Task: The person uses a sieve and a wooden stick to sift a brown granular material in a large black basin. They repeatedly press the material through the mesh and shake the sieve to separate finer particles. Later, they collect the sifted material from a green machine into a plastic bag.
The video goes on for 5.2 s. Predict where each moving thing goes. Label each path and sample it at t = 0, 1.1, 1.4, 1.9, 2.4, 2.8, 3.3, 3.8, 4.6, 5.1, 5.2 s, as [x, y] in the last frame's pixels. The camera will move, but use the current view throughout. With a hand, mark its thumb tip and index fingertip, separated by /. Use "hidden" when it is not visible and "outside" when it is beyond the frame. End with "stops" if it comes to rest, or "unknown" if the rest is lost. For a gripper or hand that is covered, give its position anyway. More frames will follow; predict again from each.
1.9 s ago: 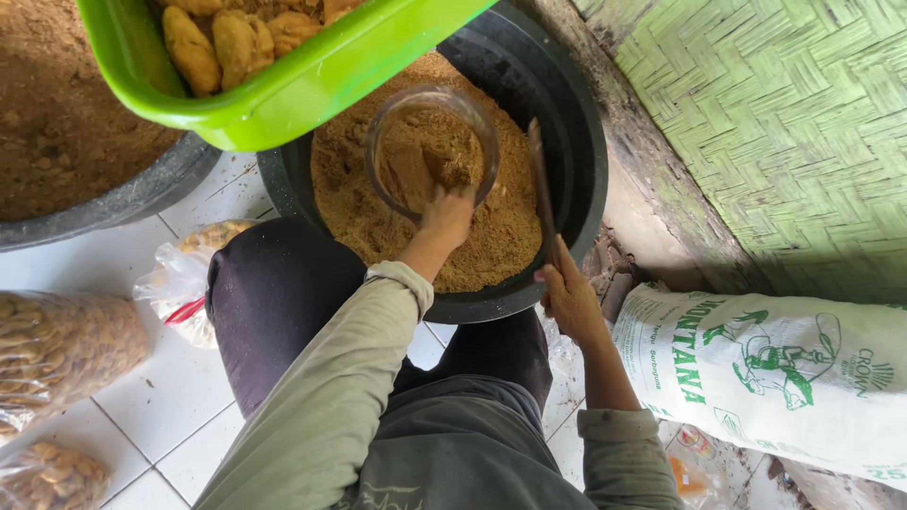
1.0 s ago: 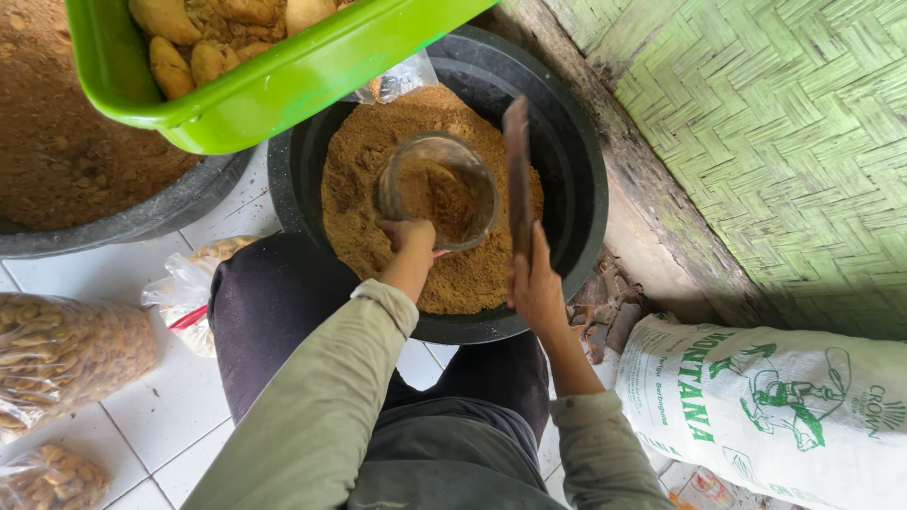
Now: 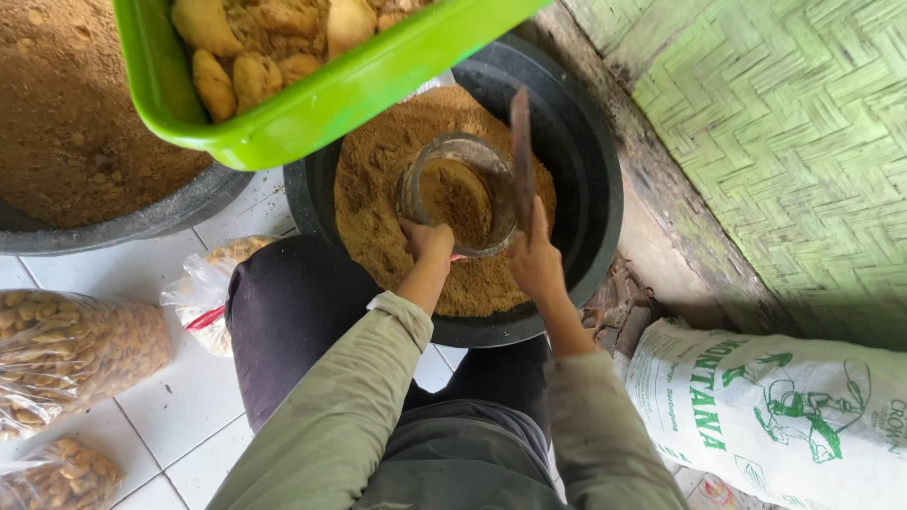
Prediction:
round metal mesh sieve ring: [458, 195] [498, 160] [497, 160] [495, 142] [506, 138] [512, 154] [500, 147] [487, 147] [479, 147] [470, 151] [474, 157]
flat wooden stick: [523, 167] [535, 250] [515, 242] [516, 230] [546, 261] [520, 251] [552, 230] [517, 229] [508, 180] [496, 200] [492, 185]
left hand: [445, 228]/[403, 216] [463, 213]/[465, 207] [452, 228]/[455, 224] [457, 198]/[452, 180] [456, 186]/[426, 144] [463, 194]/[443, 148] [454, 183]/[433, 142] [450, 178]/[425, 140] [444, 176]/[414, 143] [436, 187]/[403, 166] [440, 193]/[405, 167]
right hand: [516, 236]/[540, 199] [496, 255]/[497, 223] [460, 232]/[467, 206] [487, 241]/[480, 208] [529, 289]/[534, 256] [518, 276]/[519, 248] [531, 280]/[538, 249] [543, 269]/[544, 240] [541, 247]/[551, 216] [513, 225]/[517, 207] [499, 210]/[504, 190]

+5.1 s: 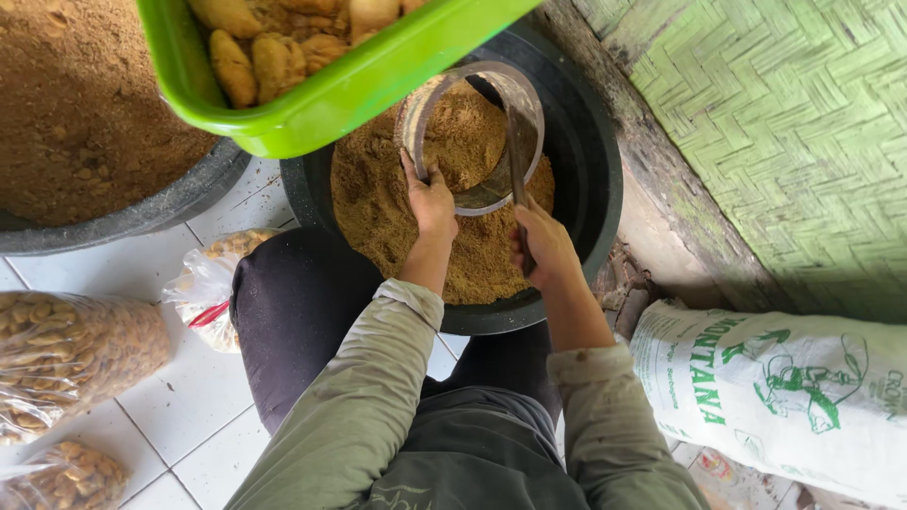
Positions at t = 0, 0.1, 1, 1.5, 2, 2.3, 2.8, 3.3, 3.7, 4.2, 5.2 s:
round metal mesh sieve ring: [471, 137] [474, 144] [501, 136] [500, 125] [494, 140] [480, 139] [506, 179] [475, 181] [460, 158] [458, 176] [407, 135]
flat wooden stick: [517, 184] [516, 168] [579, 194] [568, 184] [572, 182] [589, 265] [594, 269] [594, 269] [594, 269] [517, 235] [479, 215]
left hand: [436, 175]/[402, 154] [440, 181]/[404, 155] [447, 178]/[433, 151] [455, 179]/[442, 152] [443, 182]/[415, 145] [430, 181]/[405, 123] [448, 164]/[490, 125] [442, 143]/[448, 140] [450, 154]/[441, 150] [421, 143]/[423, 140] [378, 119]/[382, 118]
right hand: [518, 211]/[520, 193] [504, 196]/[508, 176] [528, 238]/[524, 204] [508, 224]/[513, 193] [523, 251]/[524, 215] [594, 329]/[602, 295] [513, 246]/[579, 172] [487, 226]/[524, 182] [493, 199]/[501, 174] [489, 258]/[533, 237] [516, 296]/[523, 258]

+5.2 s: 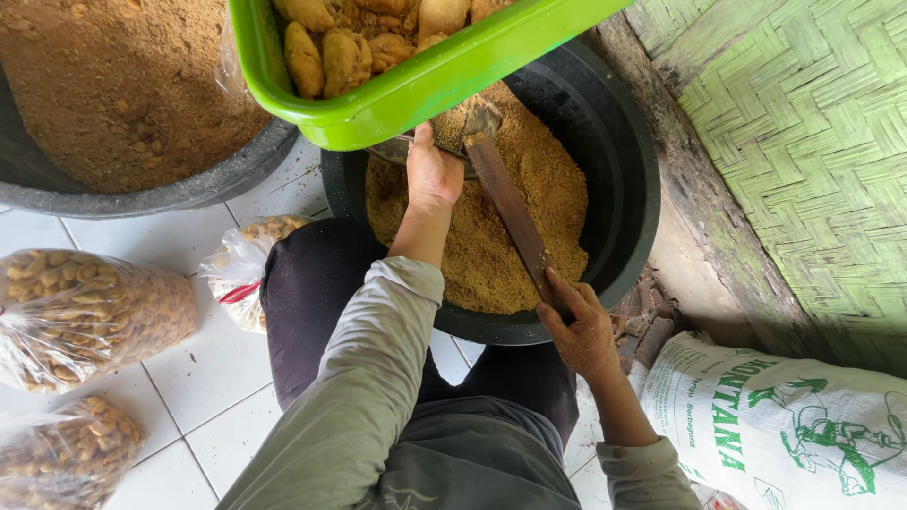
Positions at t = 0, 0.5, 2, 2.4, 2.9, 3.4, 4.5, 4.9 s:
round metal mesh sieve ring: [446, 136] [445, 152] [456, 136] [457, 131] [517, 179] [511, 162] [472, 162] [463, 174]
flat wooden stick: [516, 222] [506, 217] [536, 239] [537, 221] [598, 244] [611, 272] [600, 219] [546, 239]
left hand: [420, 117]/[423, 117] [429, 125]/[435, 119] [459, 137]/[479, 145] [472, 141]/[488, 143] [531, 179]/[505, 164] [531, 201]/[536, 167] [509, 175]/[481, 150] [490, 152]/[472, 165]
right hand: [539, 308]/[550, 270] [514, 294]/[535, 259] [548, 329]/[550, 295] [536, 314]/[549, 278] [602, 337]/[620, 292] [606, 347]/[621, 299] [564, 279]/[549, 267] [555, 284]/[538, 280]

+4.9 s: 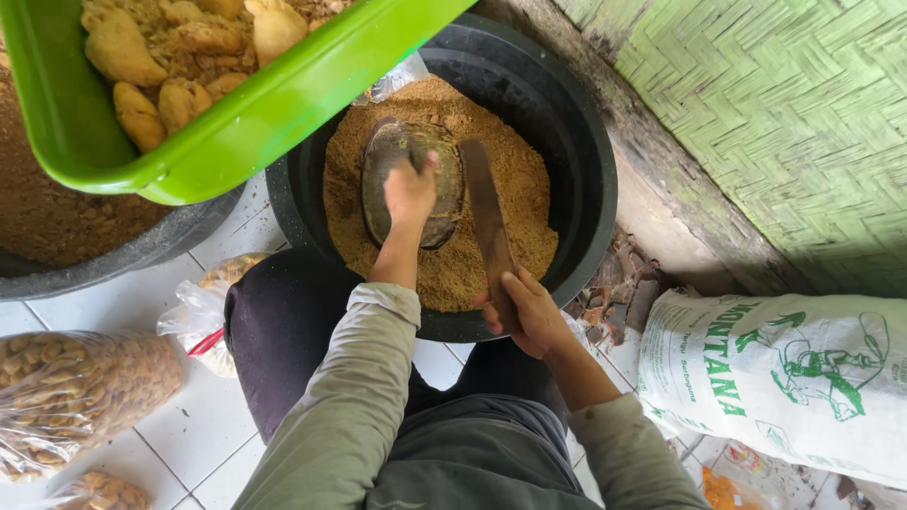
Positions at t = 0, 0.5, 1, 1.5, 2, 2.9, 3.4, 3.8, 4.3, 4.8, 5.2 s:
round metal mesh sieve ring: [412, 181] [440, 154] [438, 179] [418, 134] [486, 155] [434, 153] [442, 158] [443, 165] [447, 148] [442, 160] [444, 132]
flat wooden stick: [490, 234] [628, 173] [567, 214] [514, 244] [483, 265] stops
left hand: [433, 155]/[420, 171] [358, 150]/[365, 168] [363, 178]/[373, 193] [383, 169]/[407, 153] [398, 151]/[398, 163] [439, 162]/[437, 166] [414, 147]/[423, 145] [415, 145]/[429, 140] [427, 150]/[440, 149] [407, 137]/[422, 130] [425, 148]/[429, 144]
right hand: [517, 273]/[501, 272] [602, 267]/[594, 264] [568, 280]/[572, 278] [536, 231]/[539, 217] [529, 152]/[513, 173] [484, 168]/[494, 150] [475, 169]/[488, 152] [470, 168]/[490, 158] [442, 149]/[485, 124] [434, 165]/[485, 143] [451, 139]/[476, 127]

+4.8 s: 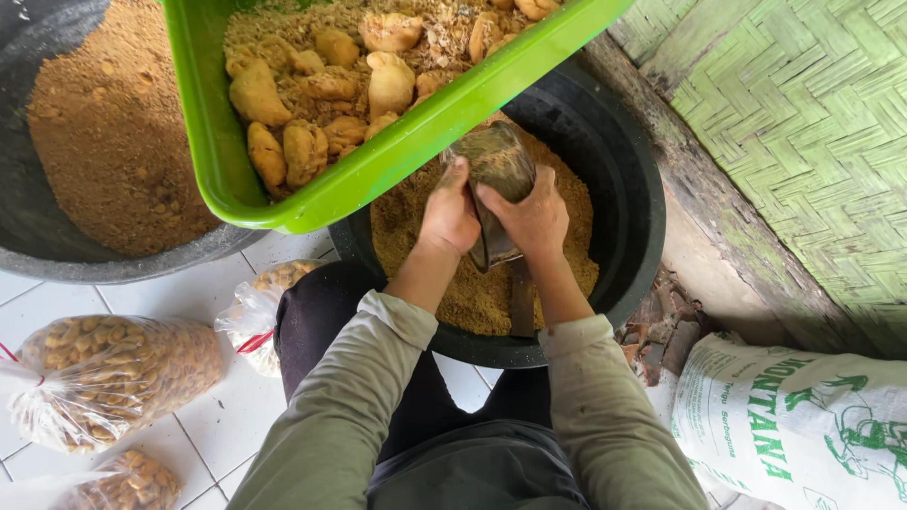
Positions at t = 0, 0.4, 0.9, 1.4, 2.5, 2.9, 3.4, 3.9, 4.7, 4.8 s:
round metal mesh sieve ring: [492, 184] [496, 158] [478, 163] [483, 170] [489, 187] [503, 175] [495, 182] [482, 161] [483, 177] [484, 174]
left hand: [460, 160]/[474, 153] [477, 172]/[479, 167] [466, 165]/[472, 157] [466, 163]/[462, 189] [453, 151]/[456, 141] [495, 186]/[495, 178] [474, 168]/[483, 164] [475, 174]/[463, 174] [456, 162]/[446, 159] [454, 159]/[446, 156]
right hand: [484, 190]/[536, 171] [505, 166]/[529, 156] [481, 176]/[509, 166] [520, 164]/[512, 173] [516, 179]/[519, 200] [539, 143]/[522, 144] [488, 186]/[548, 151] [486, 180]/[533, 134] [504, 187]/[510, 159] [490, 192]/[495, 166]

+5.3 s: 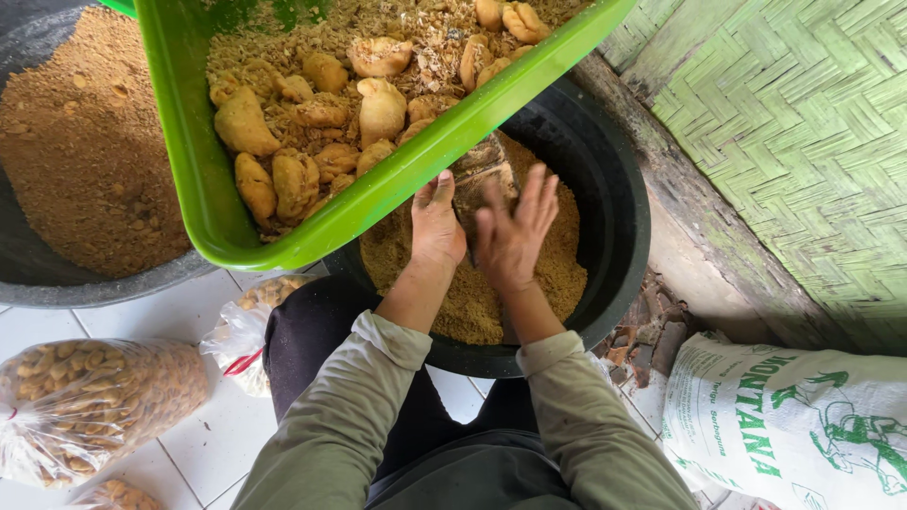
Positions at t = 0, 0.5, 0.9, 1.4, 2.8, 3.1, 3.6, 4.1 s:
round metal mesh sieve ring: [479, 181] [475, 179] [479, 193] [500, 203] [515, 220] [521, 197] [617, 147] [546, 199]
left hand: [445, 172]/[442, 162] [475, 196]/[467, 197] [472, 193]/[481, 198] [457, 179]/[445, 184] [479, 212]/[437, 158] [466, 192]/[448, 163] [371, 155]/[375, 183] [410, 138]/[422, 147]
right hand: [480, 212]/[481, 186] [489, 176]/[519, 173] [518, 176]/[507, 184] [560, 164]/[540, 169] [613, 149]/[590, 162] [651, 159]/[626, 154] [607, 229]/[714, 171] [556, 249]/[622, 171]

